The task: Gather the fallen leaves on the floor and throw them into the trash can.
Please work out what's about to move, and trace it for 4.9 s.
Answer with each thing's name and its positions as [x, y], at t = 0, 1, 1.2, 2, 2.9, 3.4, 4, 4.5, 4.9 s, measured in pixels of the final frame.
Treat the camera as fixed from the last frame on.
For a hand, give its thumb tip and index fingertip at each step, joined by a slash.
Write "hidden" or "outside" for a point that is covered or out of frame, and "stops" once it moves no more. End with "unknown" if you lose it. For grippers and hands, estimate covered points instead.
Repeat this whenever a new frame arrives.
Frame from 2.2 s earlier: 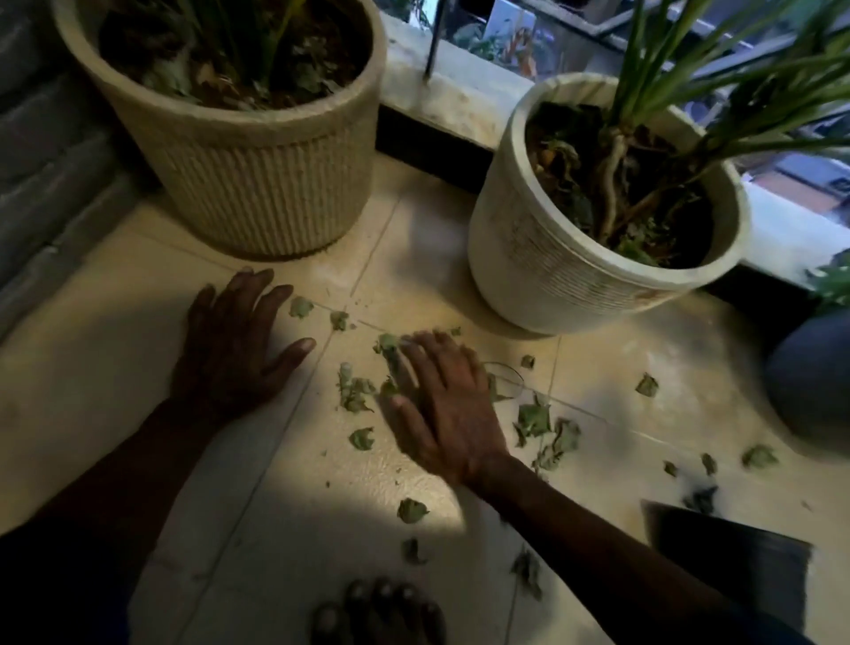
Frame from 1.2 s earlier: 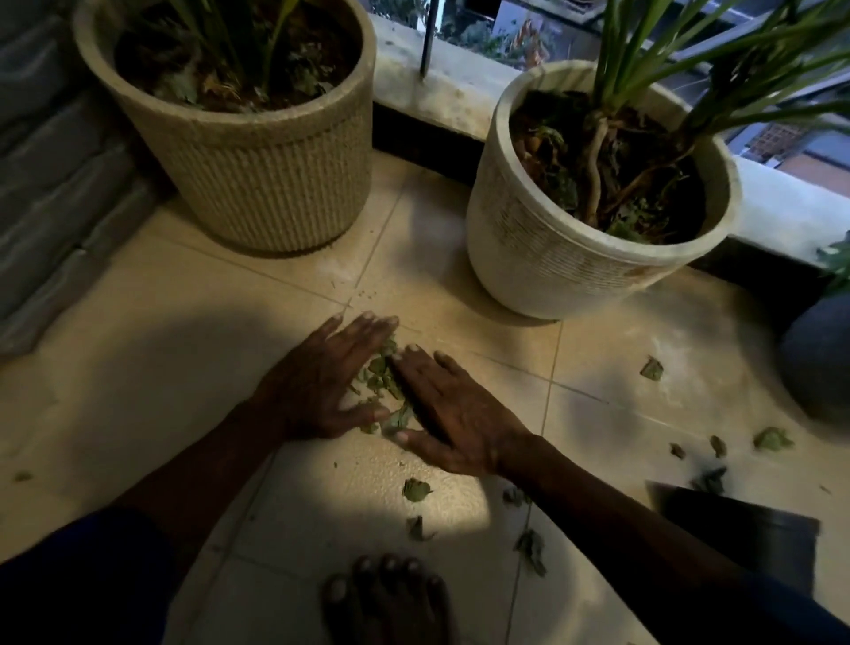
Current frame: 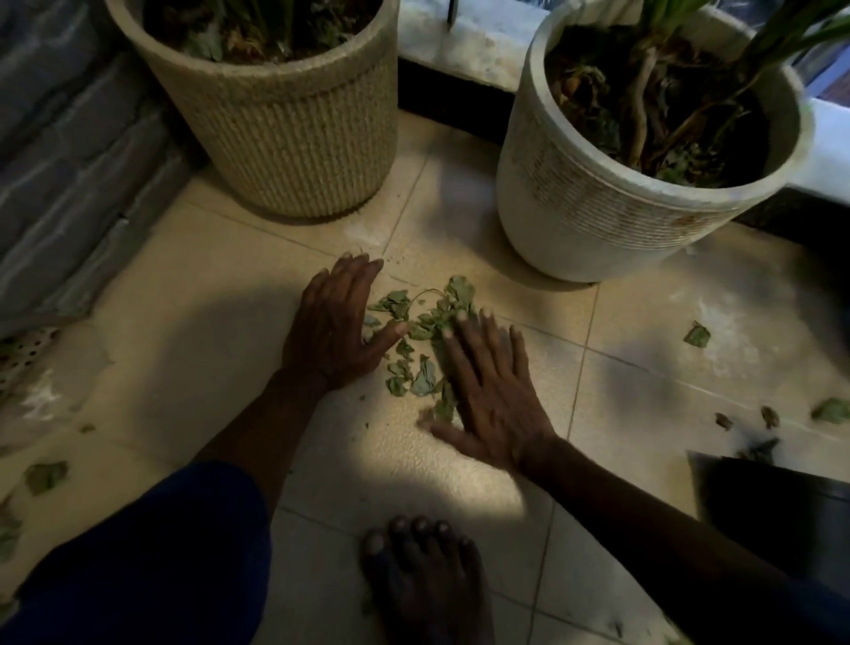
small bunch of fallen green leaves: [422, 339] [410, 344] [422, 338] [441, 369] hidden hidden hidden hidden hidden
left hand: [402, 320]/[375, 261] [438, 374]/[415, 313] [427, 345]/[404, 333] [425, 338]/[422, 365] unknown
right hand: [422, 422]/[449, 328] [417, 344]/[429, 323] [417, 329]/[431, 327] [430, 313]/[414, 330] unknown

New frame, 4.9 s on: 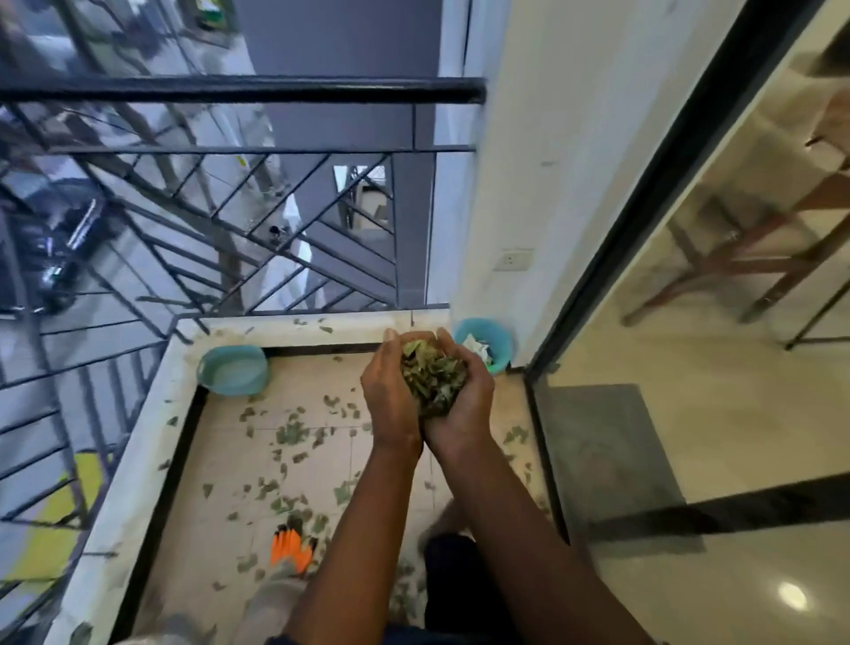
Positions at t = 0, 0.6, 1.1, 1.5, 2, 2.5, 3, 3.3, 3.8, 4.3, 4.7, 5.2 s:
small bunch of fallen green leaves: [432, 375] [461, 307] [464, 337] [469, 362] [483, 351] [483, 351] hidden hidden hidden hidden hidden hidden
left hand: [397, 335]/[426, 340] [475, 254]/[479, 254] [487, 281]/[489, 291] [489, 316]/[494, 325] [484, 298]/[486, 314] [566, 301]/[570, 319] [669, 609]/[706, 639] outside outside unknown
right hand: [445, 344]/[433, 340] [492, 245]/[485, 242] [492, 282]/[484, 286] [494, 327]/[486, 328] [508, 325]/[501, 329] [575, 346]/[566, 353] outside outside outside unknown

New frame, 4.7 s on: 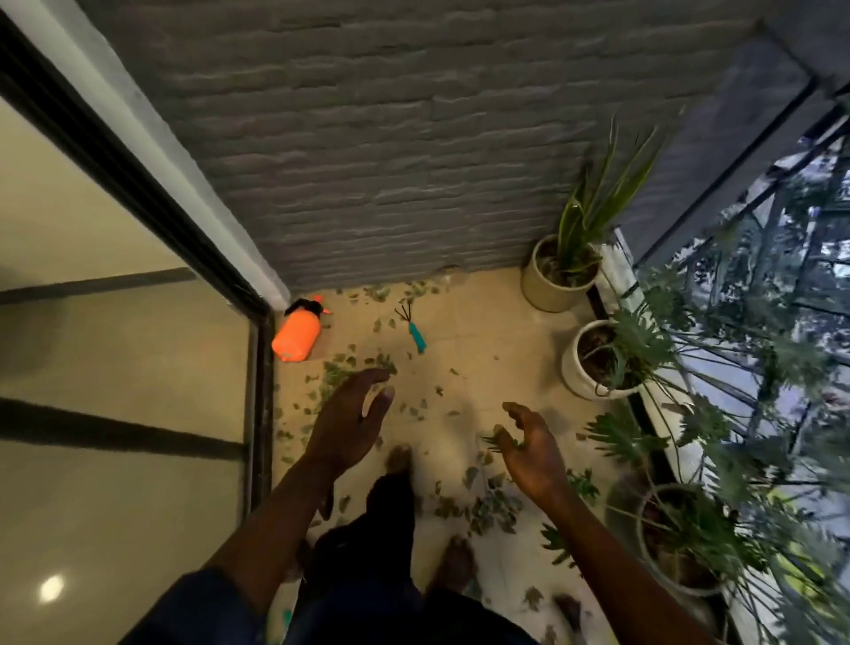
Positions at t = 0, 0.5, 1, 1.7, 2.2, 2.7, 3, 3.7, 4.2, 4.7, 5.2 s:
teal-handled three-prong hand rake: [413, 330] [413, 330] [413, 330] [413, 330] [413, 330] [413, 330] [413, 330] [407, 328] [413, 321] [444, 320] [439, 334]
left hand: [392, 385]/[390, 376] [439, 339]/[434, 333] [458, 379]/[458, 356] [449, 377]/[450, 357] [447, 372]/[446, 351] [458, 380]/[461, 362] [439, 361]/[434, 345] [412, 334]/[409, 347] [410, 334]/[413, 340] [440, 328]/[438, 337] [445, 390]/[442, 367]
right hand: [497, 431]/[504, 406] [491, 366]/[507, 358] [492, 370]/[515, 359] [458, 353]/[465, 337] [474, 356]/[477, 344] [474, 363]/[481, 351] [441, 370]/[453, 350] [424, 341]/[434, 320] [449, 337]/[462, 321] [421, 380]/[417, 367] [448, 360]/[446, 352]

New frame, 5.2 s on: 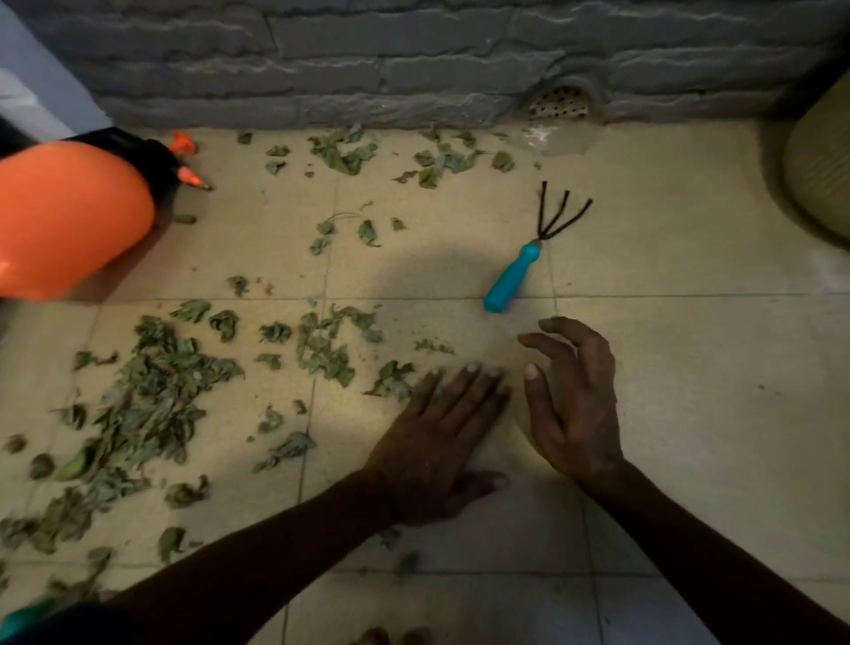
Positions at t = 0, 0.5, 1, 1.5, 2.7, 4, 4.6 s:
large bunch of fallen green leaves: [335, 299] [335, 299] [357, 225] [367, 222] [333, 241] [333, 235] [309, 261]
left hand: [507, 471]/[500, 384] [335, 397]/[298, 332] [283, 257]/[258, 230] [288, 259]/[273, 243] [289, 263]/[277, 248] [289, 260]/[278, 243] [302, 267]/[275, 233]
right hand: [532, 366]/[528, 335] [378, 380]/[392, 321] [399, 180]/[441, 132] [388, 209]/[403, 158] [340, 179]/[360, 150] [284, 170]/[298, 144] [325, 268]/[342, 221]

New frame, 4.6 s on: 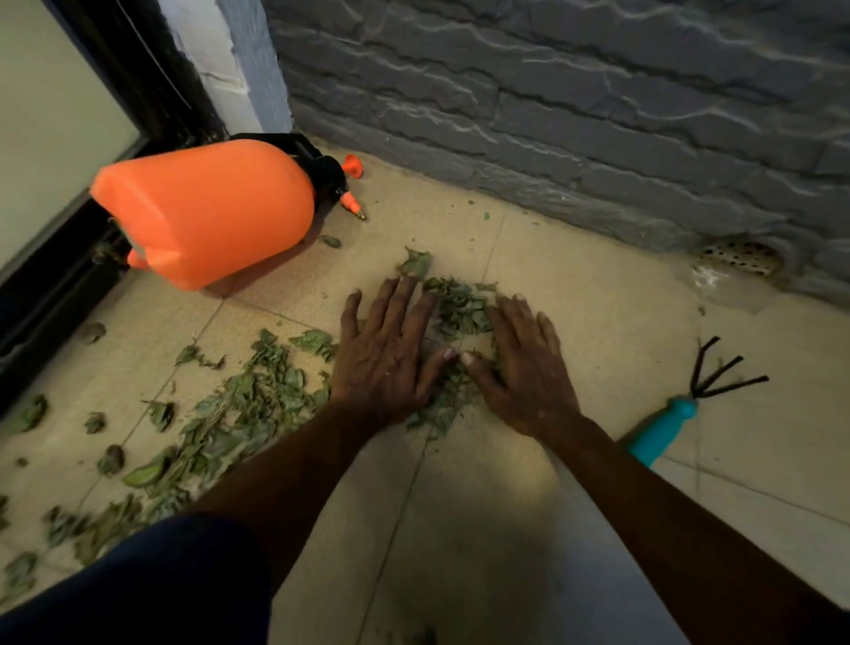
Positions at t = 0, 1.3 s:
large bunch of fallen green leaves: [452, 339] [417, 372]
left hand: [444, 345]/[423, 295] [418, 370]/[391, 317]
right hand: [465, 352]/[490, 303] [425, 364]/[442, 309]

